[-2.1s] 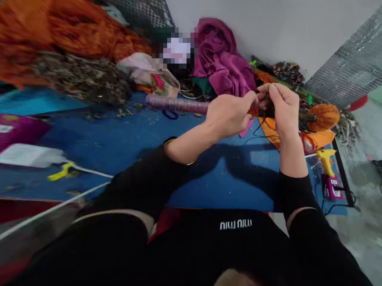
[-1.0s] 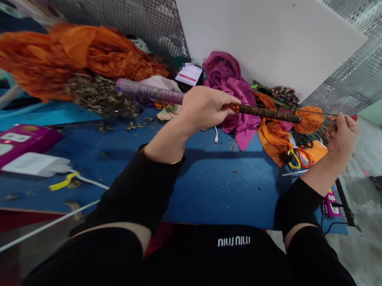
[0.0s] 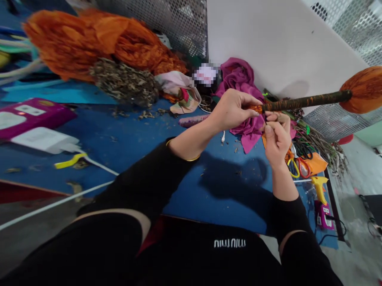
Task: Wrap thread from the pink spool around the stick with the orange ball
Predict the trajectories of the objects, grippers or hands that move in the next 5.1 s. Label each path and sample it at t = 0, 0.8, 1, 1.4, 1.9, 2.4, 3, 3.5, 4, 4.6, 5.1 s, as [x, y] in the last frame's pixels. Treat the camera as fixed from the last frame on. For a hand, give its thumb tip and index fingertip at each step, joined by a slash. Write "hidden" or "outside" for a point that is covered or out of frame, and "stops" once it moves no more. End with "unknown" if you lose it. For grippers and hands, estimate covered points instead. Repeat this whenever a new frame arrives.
thread-wrapped stick with orange ball and pink end: [263, 108] [266, 120] [265, 121] [266, 125] [266, 130] [266, 134] [267, 135] [252, 117] [252, 120] [263, 109] [265, 120]
dark olive thread: [267, 121] [272, 137] [276, 136] [275, 136] [272, 137] [271, 141] [272, 141] [332, 134] [307, 130] [268, 122] [269, 137]
left hand: [256, 114]/[262, 109] [259, 123]/[264, 119] [259, 124]/[262, 120] [259, 129]/[262, 126] [257, 131]/[263, 127] [256, 134]/[262, 128] [259, 135]/[265, 132] [246, 119]/[251, 113] [260, 120]/[251, 118] [258, 114]/[260, 112] [261, 130]/[267, 123]
right hand: [267, 126]/[261, 132] [281, 125]/[269, 133] [286, 121]/[274, 128] [286, 119]/[276, 127] [284, 117]/[272, 123] [277, 117]/[270, 126] [278, 115]/[273, 127] [343, 129]/[338, 135] unknown

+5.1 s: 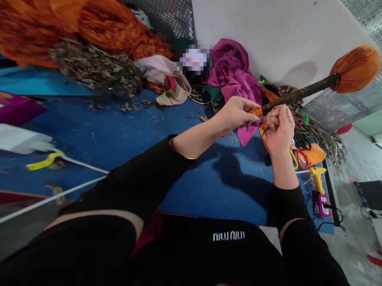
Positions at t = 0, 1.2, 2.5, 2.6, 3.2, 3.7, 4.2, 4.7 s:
thread-wrapped stick with orange ball and pink end: [263, 110] [273, 114] [272, 114] [272, 114] [272, 114] [270, 113] [267, 109] [265, 113]
left hand: [259, 121]/[264, 114] [251, 84]/[246, 102] [263, 103]/[265, 110] [266, 109]/[267, 116] [267, 121]/[268, 105] [262, 121]/[267, 112] [261, 117]/[267, 109] [257, 119]/[262, 114]
right hand: [286, 105]/[269, 113] [294, 101]/[282, 106] [293, 101]/[282, 105] [292, 101]/[282, 106] [292, 102]/[281, 106] [291, 101]/[279, 108] [289, 106]/[282, 113] [288, 104]/[275, 112]

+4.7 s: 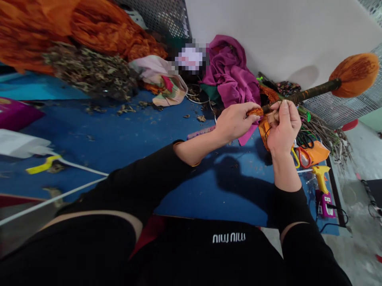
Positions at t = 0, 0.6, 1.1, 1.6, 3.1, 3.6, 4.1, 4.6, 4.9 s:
thread-wrapped stick with orange ball and pink end: [263, 110] [262, 117] [263, 120] [263, 123] [249, 101] [256, 94] [260, 105] [259, 104] [259, 112]
dark olive thread: [269, 127] [274, 122] [274, 128] [267, 129] [304, 119] [265, 119] [266, 130] [266, 129] [270, 128]
left hand: [255, 117]/[261, 111] [256, 121]/[259, 117] [255, 123]/[260, 119] [251, 125]/[258, 116] [243, 104]/[247, 96] [250, 101]/[256, 94] [258, 116]/[258, 110] [254, 115]/[257, 114] [254, 121]/[257, 120]
right hand: [286, 99]/[273, 109] [287, 107]/[271, 110] [288, 102]/[274, 110] [275, 103]/[265, 113] [311, 112]/[313, 117] [263, 107]/[259, 120] [281, 102]/[265, 108] [279, 105]/[261, 112] [281, 103]/[270, 115]

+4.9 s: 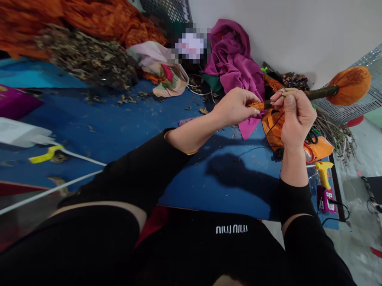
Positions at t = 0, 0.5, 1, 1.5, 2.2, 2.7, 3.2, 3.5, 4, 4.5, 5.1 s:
thread-wrapped stick with orange ball and pink end: [264, 105] [265, 112] [266, 115] [260, 106] [243, 100] [253, 98] [259, 87] [261, 91] [265, 100] [262, 101] [263, 107]
dark olive thread: [276, 121] [265, 121] [267, 123] [306, 97] [342, 118] [308, 114] [264, 100] [269, 109] [264, 128] [271, 122] [267, 114]
left hand: [257, 114]/[261, 113] [256, 115]/[261, 112] [252, 118]/[266, 100] [249, 109]/[258, 101] [245, 103]/[240, 96] [253, 104]/[252, 97] [253, 96]/[258, 85] [257, 102]/[260, 93] [259, 109]/[260, 106] [256, 111]/[257, 108] [258, 115]/[259, 115]
right hand: [289, 94]/[276, 107] [279, 92]/[266, 103] [273, 93]/[270, 108] [318, 90]/[309, 105] [351, 106]/[347, 117] [313, 110]/[313, 113] [259, 99]/[257, 112] [277, 102]/[259, 108] [280, 99]/[264, 106] [285, 100]/[275, 112] [279, 99]/[270, 110]

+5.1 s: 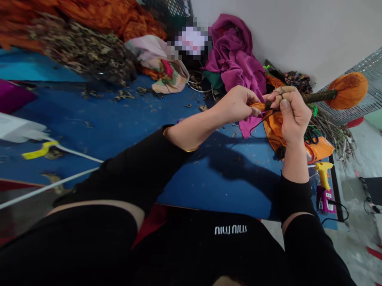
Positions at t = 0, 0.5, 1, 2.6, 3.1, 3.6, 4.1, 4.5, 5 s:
thread-wrapped stick with orange ball and pink end: [265, 106] [266, 112] [267, 114] [258, 95] [268, 90] [267, 95] [269, 100] [266, 104] [266, 110]
dark olive thread: [270, 114] [265, 121] [268, 122] hidden hidden [275, 104] [274, 108] [282, 118] [270, 121]
left hand: [259, 115]/[261, 114] [255, 115]/[260, 113] [254, 116]/[268, 104] [252, 101]/[260, 94] [264, 103]/[269, 93] [265, 106]/[268, 98] [261, 108]/[265, 106] [260, 110]/[262, 109] [259, 115]/[262, 113]
right hand: [283, 98]/[272, 109] [278, 94]/[271, 108] [276, 93]/[273, 107] [309, 107]/[308, 111] [271, 99]/[264, 105] [286, 102]/[272, 108] [283, 99]/[270, 114] [294, 95]/[279, 109] [284, 91]/[270, 102]

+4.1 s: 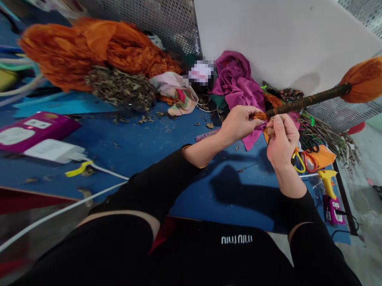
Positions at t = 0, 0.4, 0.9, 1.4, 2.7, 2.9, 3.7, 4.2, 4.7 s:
thread-wrapped stick with orange ball and pink end: [266, 115] [264, 119] [265, 124] [267, 128] [254, 117] [262, 116] [259, 141] [259, 143] [257, 147]
dark olive thread: [270, 123] [277, 130] [268, 133] [269, 136] hidden hidden [263, 152] [263, 153] [267, 151]
left hand: [260, 122]/[263, 120] [259, 124]/[262, 123] [259, 128]/[262, 126] [256, 130]/[263, 123] [247, 121]/[254, 117] [255, 123]/[261, 119] [251, 146]/[258, 139] [250, 148]/[254, 142] [250, 151]/[252, 145]
right hand: [276, 116]/[267, 128] [285, 112]/[275, 123] [277, 108]/[267, 117] [272, 110]/[270, 121] unknown

